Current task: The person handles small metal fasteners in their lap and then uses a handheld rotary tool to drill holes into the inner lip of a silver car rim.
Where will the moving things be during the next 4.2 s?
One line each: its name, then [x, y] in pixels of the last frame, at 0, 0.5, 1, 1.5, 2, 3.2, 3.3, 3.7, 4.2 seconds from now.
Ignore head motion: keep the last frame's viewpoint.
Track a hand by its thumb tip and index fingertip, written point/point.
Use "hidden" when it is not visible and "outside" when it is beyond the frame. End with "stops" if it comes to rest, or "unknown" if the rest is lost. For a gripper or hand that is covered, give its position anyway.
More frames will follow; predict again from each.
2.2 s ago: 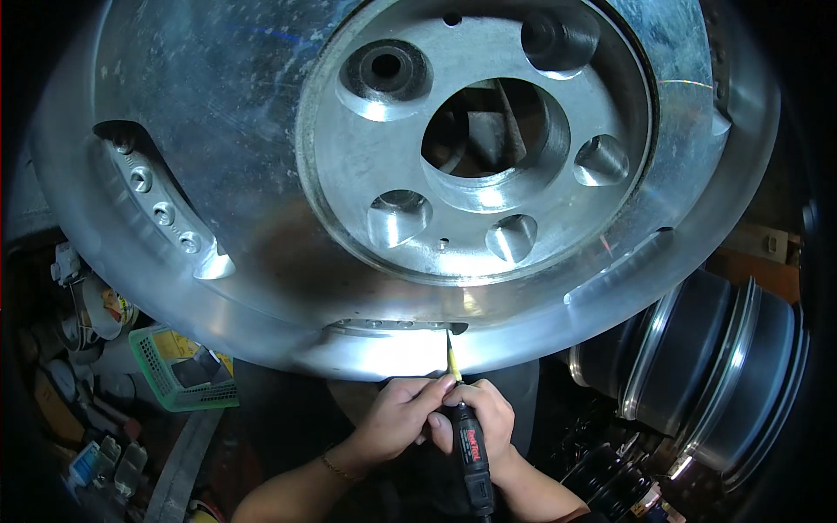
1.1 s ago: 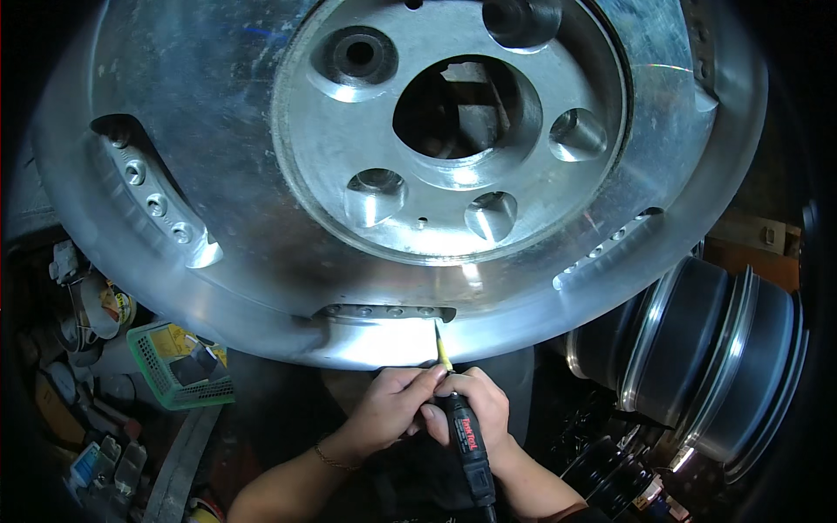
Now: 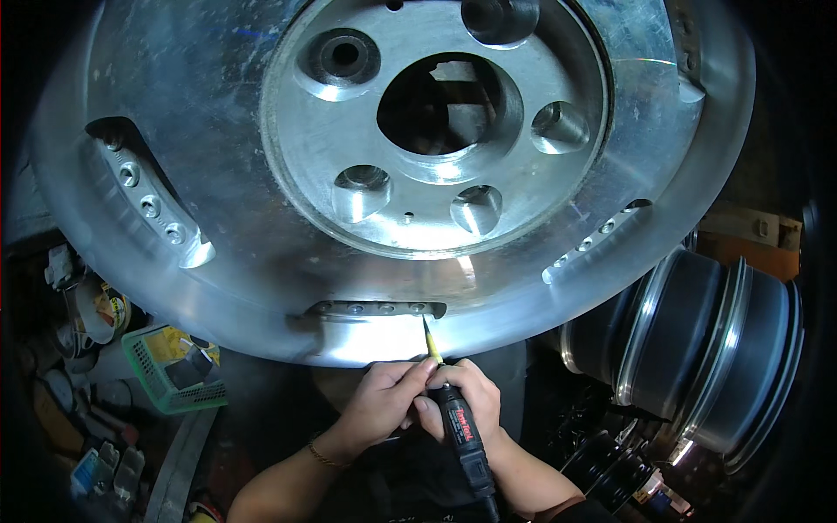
black handheld rotary tool: [462, 426] [463, 423] [473, 415] [456, 404] [320, 383] [304, 450] stops
left hand: [426, 364]/[436, 389] [425, 359]/[441, 384] [428, 354]/[441, 384] [424, 351]/[436, 367] [315, 374]/[315, 350] [320, 405]/[279, 390] [322, 404]/[281, 388] [327, 406]/[281, 381] [315, 397]/[281, 385]
right hand: [416, 399]/[433, 381] [411, 397]/[433, 375] [420, 392]/[442, 369] [445, 375]/[445, 359] [337, 415]/[350, 380] [337, 501]/[306, 378] [338, 499]/[306, 377] [345, 500]/[303, 378] [344, 489]/[297, 374]

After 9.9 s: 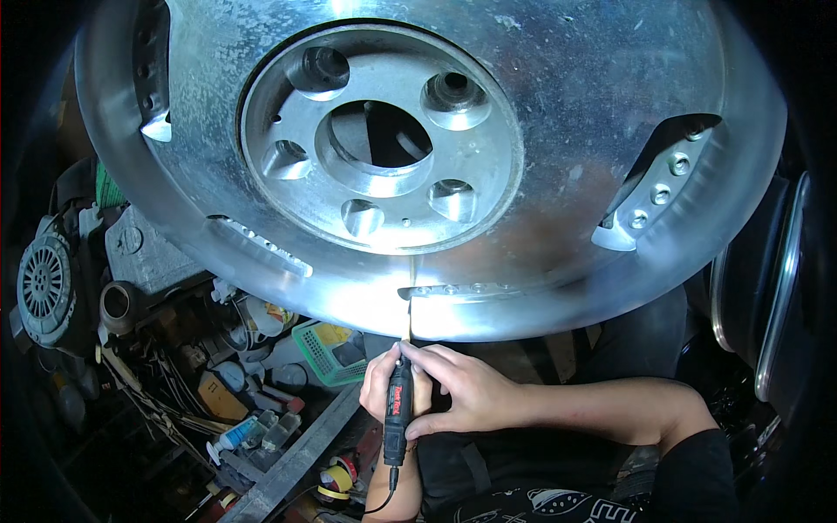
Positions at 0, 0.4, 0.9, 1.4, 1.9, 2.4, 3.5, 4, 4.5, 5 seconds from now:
black handheld rotary tool: [399, 404] [398, 403] [385, 395] [378, 395] [380, 397] [385, 396] [388, 396] [390, 396] [401, 401] [401, 407]
left hand: [418, 365]/[398, 347] [418, 360]/[397, 349] [409, 346]/[390, 339] [404, 347]/[390, 342] [405, 347]/[393, 343] [412, 346]/[400, 347] [416, 351]/[403, 348] [421, 354]/[409, 349] [420, 349]/[407, 351] [421, 357]/[409, 356]

